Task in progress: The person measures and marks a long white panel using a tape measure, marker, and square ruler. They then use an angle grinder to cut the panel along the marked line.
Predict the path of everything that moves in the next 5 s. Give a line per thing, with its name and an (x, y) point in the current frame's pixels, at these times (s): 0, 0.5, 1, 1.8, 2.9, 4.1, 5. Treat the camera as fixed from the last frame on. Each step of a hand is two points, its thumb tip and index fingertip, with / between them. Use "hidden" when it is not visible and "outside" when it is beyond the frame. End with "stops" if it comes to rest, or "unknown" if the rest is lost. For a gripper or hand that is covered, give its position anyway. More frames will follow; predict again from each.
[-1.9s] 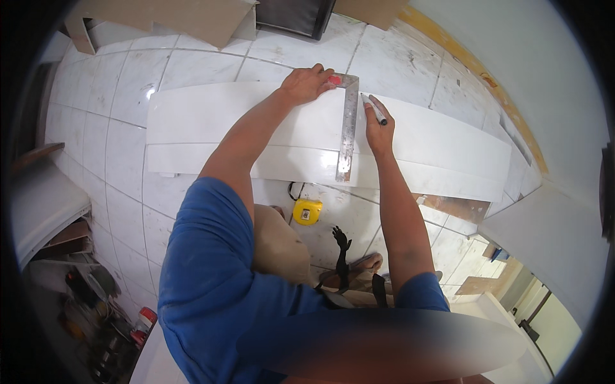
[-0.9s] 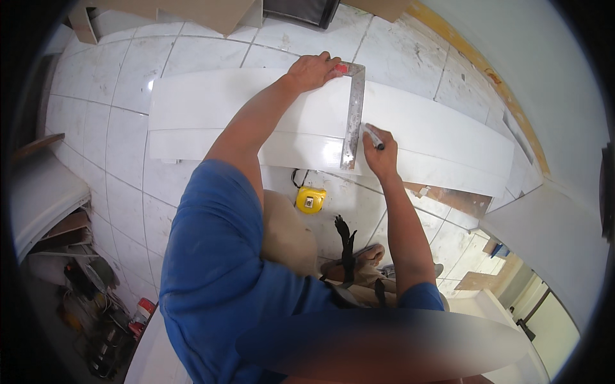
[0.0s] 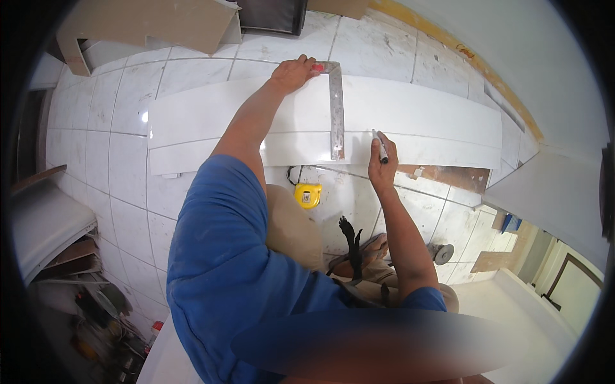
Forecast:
metal square ruler with red label: (336, 103) (337, 102) (338, 103) (338, 103) (336, 103) (412, 143) (426, 201)
white marker pen: (381, 148) (357, 149) (357, 148) (356, 153) (361, 176) (442, 173) (424, 211)
left hand: (317, 73)/(312, 61) (318, 74)/(312, 62) (317, 73)/(313, 62) (317, 73)/(313, 62) (317, 72)/(312, 61) (340, 115)/(337, 101) (358, 145)/(355, 137)
right hand: (373, 141)/(377, 135) (350, 146)/(354, 140) (350, 147)/(354, 141) (350, 152)/(354, 145) (352, 172)/(355, 169) (428, 166)/(422, 166) (420, 202)/(410, 205)

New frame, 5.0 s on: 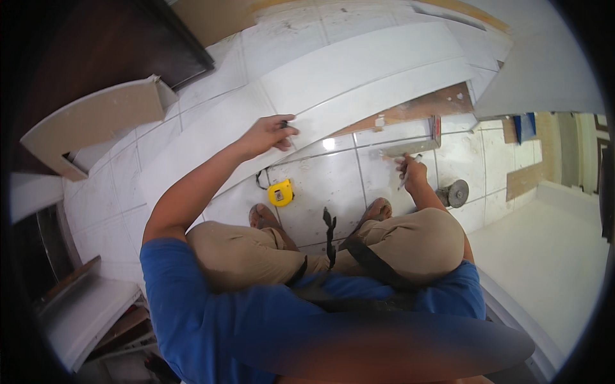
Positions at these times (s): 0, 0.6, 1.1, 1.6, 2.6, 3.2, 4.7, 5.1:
metal square ruler with red label: (413, 147) (418, 142) (418, 142) (418, 142) (376, 130) (501, 141) (468, 225) (468, 225)
white marker pen: (418, 158) (368, 135) (377, 128) (360, 132) (309, 140) (478, 156) (466, 211) hidden
black marker cap: (283, 124) (330, 146) (347, 135) (332, 134) (300, 166) (476, 164) (459, 213) hidden
left hand: (294, 127)/(295, 121) (339, 155)/(340, 155) (352, 144)/(346, 141) (340, 143)/(338, 138) (312, 147)/(311, 154) (325, 115)/(318, 95) (220, 122)/(201, 115) (217, 134)/(194, 121)
right hand: (408, 151)/(401, 159) (373, 118)/(361, 133) (371, 116)/(362, 129) (379, 127)/(369, 127) (372, 160)/(376, 149) (479, 145)/(475, 152) (439, 197)/(432, 203) (400, 154)/(395, 160)

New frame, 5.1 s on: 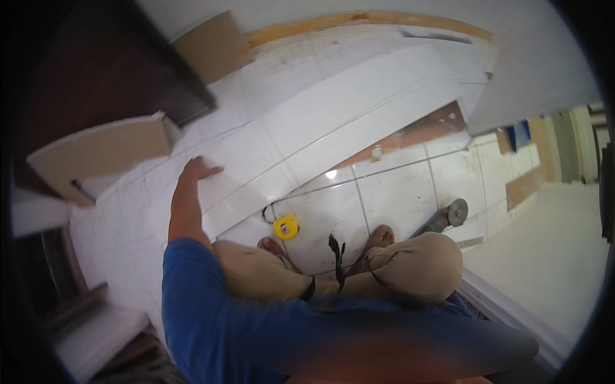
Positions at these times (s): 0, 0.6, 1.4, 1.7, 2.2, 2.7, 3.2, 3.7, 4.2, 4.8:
long white panel: (274, 156) (276, 161) (277, 154) (275, 144) (319, 125) (332, 133) (332, 134) (337, 126) stops
angle grinder: (440, 221) (440, 221) (440, 221) (440, 221) (440, 221) (440, 221) (440, 221) (449, 204) (433, 139) (387, 121)
left hand: (221, 171)/(199, 158) (179, 214)/(163, 224) (164, 256)/(168, 252) (157, 251)/(162, 250) (191, 238)/(199, 238) (211, 233)/(225, 234) (220, 233)/(228, 252) (297, 168)/(287, 156) (430, 191)/(418, 160) (398, 173)/(398, 164)
right hand: (396, 183)/(392, 189) (413, 228)/(419, 235) (399, 147)/(397, 151) (393, 145)/(388, 148) (393, 149)/(385, 152) (410, 226)/(408, 234) (426, 228)/(418, 236) (454, 213)/(440, 217) (436, 134)/(433, 139) (425, 113)/(389, 118)

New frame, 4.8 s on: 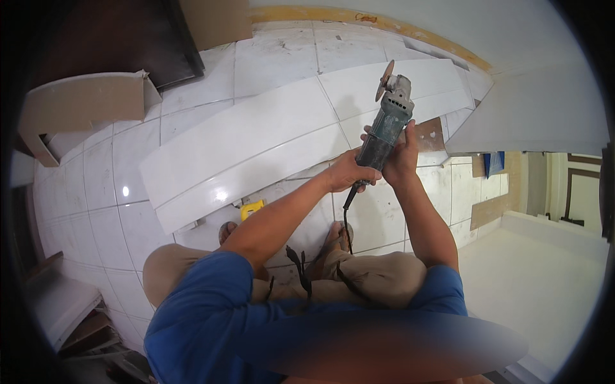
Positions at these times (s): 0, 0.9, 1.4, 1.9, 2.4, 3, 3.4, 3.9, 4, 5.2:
angle grinder: (388, 123) (389, 135) (380, 155) (378, 165) (368, 175) (364, 171) stops
left hand: (378, 175)/(377, 167) (385, 184)/(383, 179) (392, 209)/(380, 180) (218, 169)/(206, 127) (165, 175)/(139, 189) (164, 181)/(152, 192) stops
right hand: (414, 123)/(377, 120) (418, 131)/(385, 131) (385, 152)/(391, 148) (386, 175)/(392, 158) (384, 188)/(393, 175) stops

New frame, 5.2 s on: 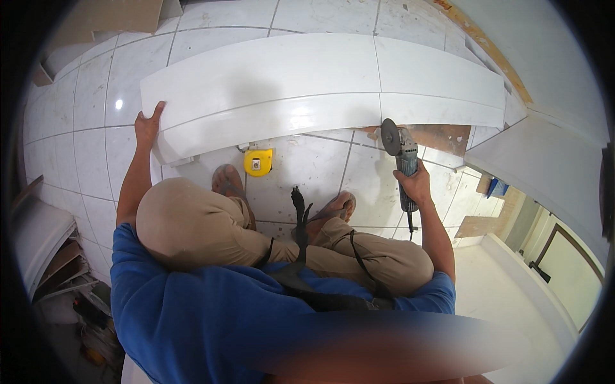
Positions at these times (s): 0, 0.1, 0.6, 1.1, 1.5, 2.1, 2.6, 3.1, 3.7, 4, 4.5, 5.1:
angle grinder: (406, 164) (407, 164) (407, 162) (408, 157) (408, 153) (409, 149) (409, 156) (409, 149) (406, 142) stops
right hand: (397, 173)/(409, 163) (397, 173)/(409, 163) (397, 170)/(409, 161) (397, 166)/(410, 156) (398, 161)/(410, 152) (398, 158)/(410, 148) (399, 165)/(411, 155) (398, 158)/(411, 146) (395, 152)/(410, 140) stops

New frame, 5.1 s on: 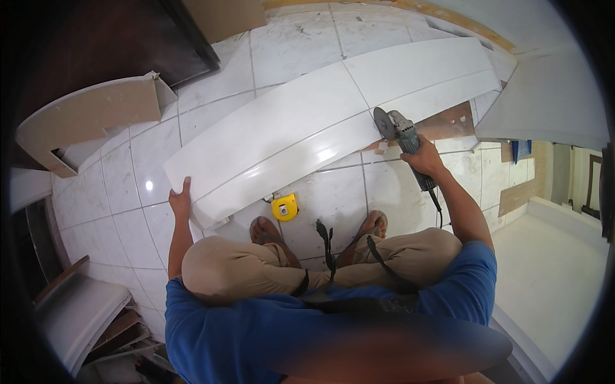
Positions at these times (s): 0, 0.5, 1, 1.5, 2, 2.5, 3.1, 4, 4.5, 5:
angle grinder: (409, 143) (408, 139) (406, 136) (407, 137) (405, 136) (406, 135) (404, 133) stops
right hand: (404, 157)/(415, 137) (402, 152)/(412, 136) (400, 149)/(410, 132) (402, 151)/(412, 134) (399, 148)/(408, 132) (400, 147)/(410, 133) (398, 146)/(407, 133) (396, 139)/(408, 125) (397, 143)/(406, 130) (398, 143)/(407, 129)

